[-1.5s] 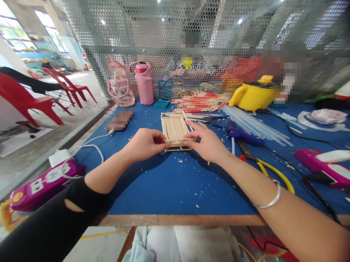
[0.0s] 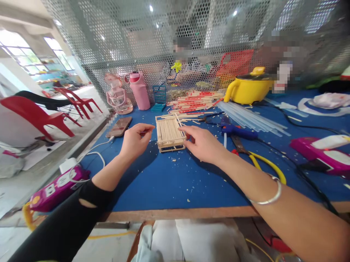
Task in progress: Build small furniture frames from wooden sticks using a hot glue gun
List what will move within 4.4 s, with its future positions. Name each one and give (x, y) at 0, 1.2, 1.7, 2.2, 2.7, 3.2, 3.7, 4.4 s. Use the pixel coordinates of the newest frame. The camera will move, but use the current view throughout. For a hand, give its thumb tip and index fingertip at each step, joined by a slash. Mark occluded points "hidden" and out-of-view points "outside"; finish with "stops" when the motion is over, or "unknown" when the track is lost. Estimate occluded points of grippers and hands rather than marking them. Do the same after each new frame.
left hand: (150, 130)/(155, 128) (176, 194)/(172, 200) (134, 149)/(150, 143) (172, 147)/(167, 141) (172, 143)/(171, 143) (173, 143)/(172, 144) (172, 144)/(172, 142) (165, 134)/(162, 134)
right hand: (188, 141)/(178, 130) (181, 203)/(189, 212) (218, 204)/(230, 221) (181, 144)/(174, 138) (176, 142)/(174, 140) (175, 142)/(173, 140) (176, 144)/(174, 140) (182, 126)/(182, 122)

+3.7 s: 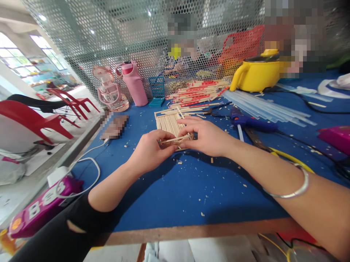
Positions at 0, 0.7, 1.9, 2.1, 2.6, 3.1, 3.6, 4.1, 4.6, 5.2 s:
wooden stick furniture frame: (172, 127) (172, 124) (225, 75) (222, 81) (220, 88) (202, 113) (212, 94) (194, 111) (180, 121) (178, 130)
left hand: (176, 145)/(175, 142) (167, 133)/(164, 133) (172, 144)/(164, 119) (183, 151)/(184, 134) (188, 138)/(180, 131) (188, 138)/(180, 128) (178, 141)/(178, 126) (145, 117)/(146, 110) (182, 125)/(171, 101) (177, 134)/(157, 102)
right hand: (181, 144)/(178, 139) (188, 122)/(187, 118) (204, 120)/(195, 107) (202, 122)/(195, 105) (195, 129)/(184, 108) (190, 139)/(180, 119) (199, 124)/(193, 92) (205, 101)/(182, 116) unknown

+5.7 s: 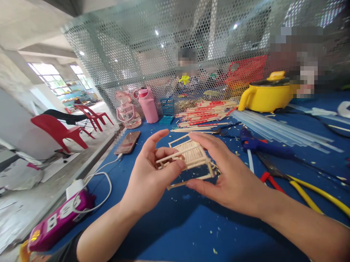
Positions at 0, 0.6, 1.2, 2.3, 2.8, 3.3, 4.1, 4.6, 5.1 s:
wooden stick furniture frame: (188, 159) (187, 159) (187, 160) (193, 129) (203, 153) (204, 146) (226, 124) (218, 133) (229, 126)
left hand: (185, 159)/(169, 132) (179, 160)/(169, 133) (183, 160)/(169, 133) (177, 164)/(177, 145) (176, 165)/(185, 155) (187, 181)/(201, 171) (201, 158)/(193, 149) (205, 163)/(194, 151) (202, 158)/(189, 149)
right hand: (187, 182)/(189, 138) (187, 183)/(189, 137) (187, 183)/(189, 137) (197, 176)/(210, 145) (215, 138)/(215, 121) unknown

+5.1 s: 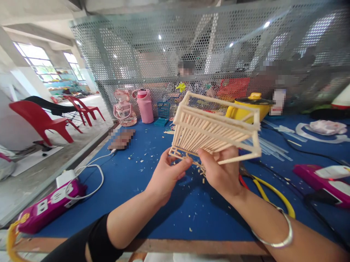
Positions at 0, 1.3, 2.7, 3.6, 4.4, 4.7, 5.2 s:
wooden stick furniture frame: (211, 131) (164, 138) (167, 145) stops
short wooden stick piece: hidden (174, 165) (181, 163) hidden hidden (186, 161) hidden
left hand: (188, 155)/(179, 148) (163, 143)/(160, 139) (185, 162)/(182, 168) (187, 169)/(191, 170) (187, 171)/(189, 170) (184, 162)/(186, 163) (182, 171)/(180, 180)

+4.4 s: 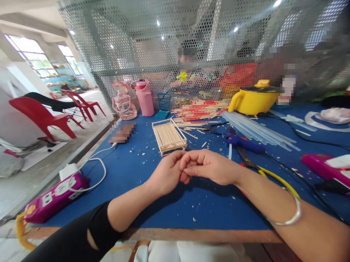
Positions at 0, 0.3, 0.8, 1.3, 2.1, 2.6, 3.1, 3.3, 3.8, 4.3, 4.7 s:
short wooden stick piece: hidden (190, 153) hidden hidden (181, 144) stops
left hand: (191, 163)/(193, 162) (187, 153)/(190, 154) (186, 163)/(184, 172) (155, 137)/(159, 136) (174, 153)/(173, 131) (176, 149)/(171, 128) (174, 151)/(172, 127) (175, 153)/(173, 126) (177, 149)/(174, 125) (177, 145)/(174, 126) (177, 145)/(173, 126)
right hand: (184, 174)/(184, 172) (190, 155)/(195, 151) (188, 163)/(186, 163) (195, 152)/(193, 156) (183, 147)/(185, 150) (182, 143)/(182, 145) (181, 141)/(183, 142) (181, 142)/(182, 144) (179, 143)/(180, 143) (183, 143)/(179, 137) (181, 143)/(181, 143)

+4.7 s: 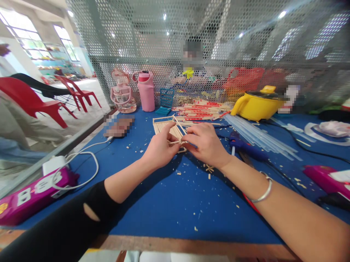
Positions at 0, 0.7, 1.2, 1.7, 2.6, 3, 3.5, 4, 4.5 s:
red and yellow handled scissors: (249, 201) (249, 201) (249, 201) (265, 209) (293, 225) outside outside outside outside
short wooden stick piece: (182, 142) hidden hidden (198, 196) (201, 196) (217, 232) (221, 246) (212, 241) (218, 260)
left hand: (180, 145)/(177, 123) (178, 147)/(178, 125) (177, 148)/(177, 125) (196, 193)/(199, 197) (204, 202)/(204, 203) (222, 237)/(225, 250) (228, 256)/outside (215, 247)/(222, 258) outside
right hand: (184, 142)/(184, 142) (182, 143)/(183, 144) (182, 143)/(183, 145) (200, 194)/(201, 195) (290, 259)/(272, 211) outside/(230, 251) outside/(228, 261) outside outside

